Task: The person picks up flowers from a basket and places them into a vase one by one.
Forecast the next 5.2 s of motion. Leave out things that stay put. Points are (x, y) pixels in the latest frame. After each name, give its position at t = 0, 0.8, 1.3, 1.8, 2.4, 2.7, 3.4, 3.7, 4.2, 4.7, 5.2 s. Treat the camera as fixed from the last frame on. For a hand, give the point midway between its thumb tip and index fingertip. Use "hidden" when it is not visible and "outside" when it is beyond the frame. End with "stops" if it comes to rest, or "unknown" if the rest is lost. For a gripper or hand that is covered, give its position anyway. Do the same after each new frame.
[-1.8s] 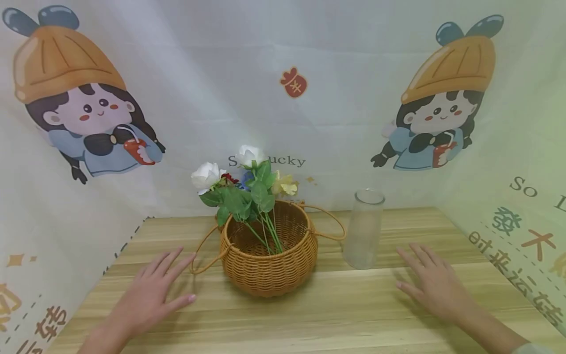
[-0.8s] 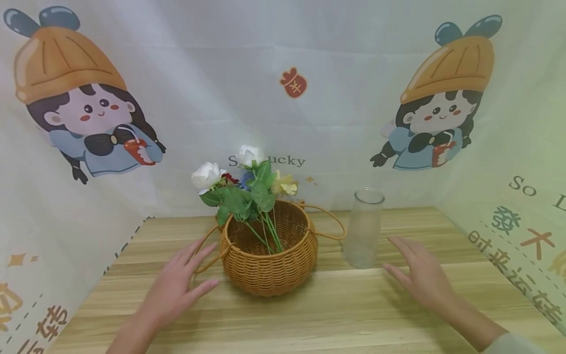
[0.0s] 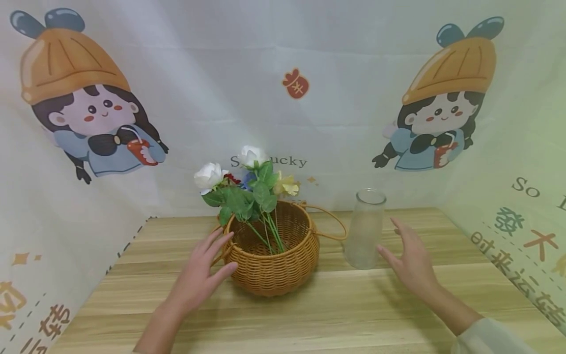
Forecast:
right hand: (371, 229) (365, 218) (363, 217) (362, 216) (362, 215) (360, 214) (363, 217) (358, 218) (342, 216) (320, 211) (300, 205)

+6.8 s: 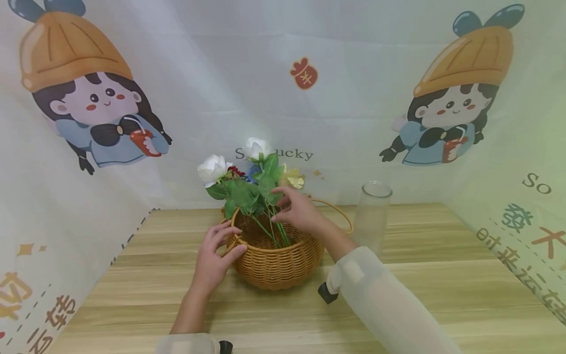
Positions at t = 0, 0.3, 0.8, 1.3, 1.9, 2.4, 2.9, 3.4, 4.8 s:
white rose with leafy stem: (267, 182) (267, 182) (262, 186) (264, 182) (266, 181) (270, 173) (292, 162) (331, 148) (416, 92)
right hand: (265, 202) (265, 211) (261, 217) (264, 212) (266, 211) (266, 205) (281, 194) (308, 177) (376, 129)

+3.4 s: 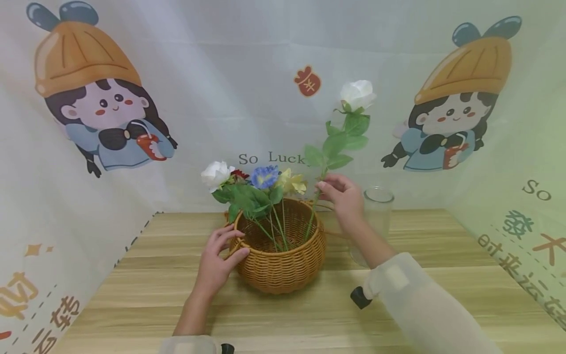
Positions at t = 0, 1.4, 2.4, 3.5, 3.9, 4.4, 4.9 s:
white rose with leafy stem: (333, 153) (416, 99) (400, 148) (392, 179) stops
right hand: (311, 181) (377, 135) (372, 172) (370, 182) (366, 181) (346, 180) (322, 182)

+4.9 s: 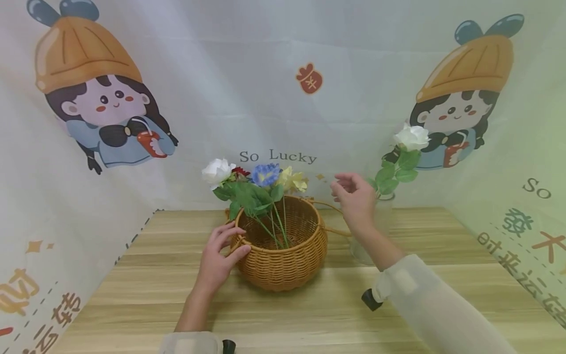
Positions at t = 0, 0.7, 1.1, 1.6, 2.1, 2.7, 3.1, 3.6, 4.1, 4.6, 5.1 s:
dark blue rose with leafy stem: hidden hidden hidden hidden hidden hidden (272, 199) (273, 197) (273, 194) (275, 190) (280, 183)
right hand: (323, 180) (288, 190) (275, 189) (270, 196) (268, 204) (265, 211) (266, 210) (268, 209) (268, 209) (269, 206) (274, 200)

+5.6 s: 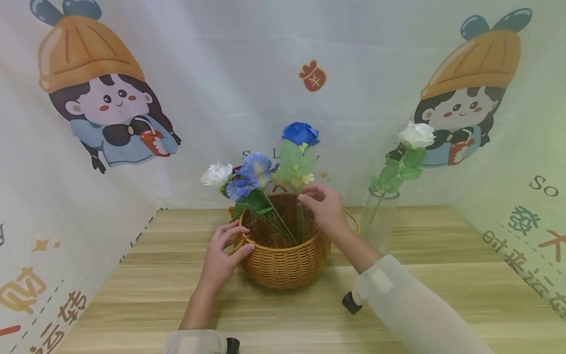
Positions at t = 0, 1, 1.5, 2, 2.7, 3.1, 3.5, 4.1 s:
dark blue rose with leafy stem: (299, 172) (347, 140) (376, 125) (414, 115) (421, 134) (418, 152) (411, 163) (416, 167)
right hand: (292, 192) (329, 160) (356, 148) (383, 140) (394, 153) (391, 169) (388, 179) (392, 181)

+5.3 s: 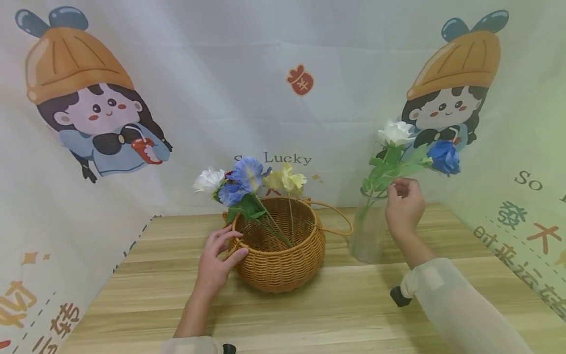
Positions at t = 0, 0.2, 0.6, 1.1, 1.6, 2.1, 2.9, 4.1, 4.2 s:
right hand: (379, 184) (378, 185) (377, 189) (369, 196) (352, 201) (318, 201) (281, 199) (267, 210) (267, 212)

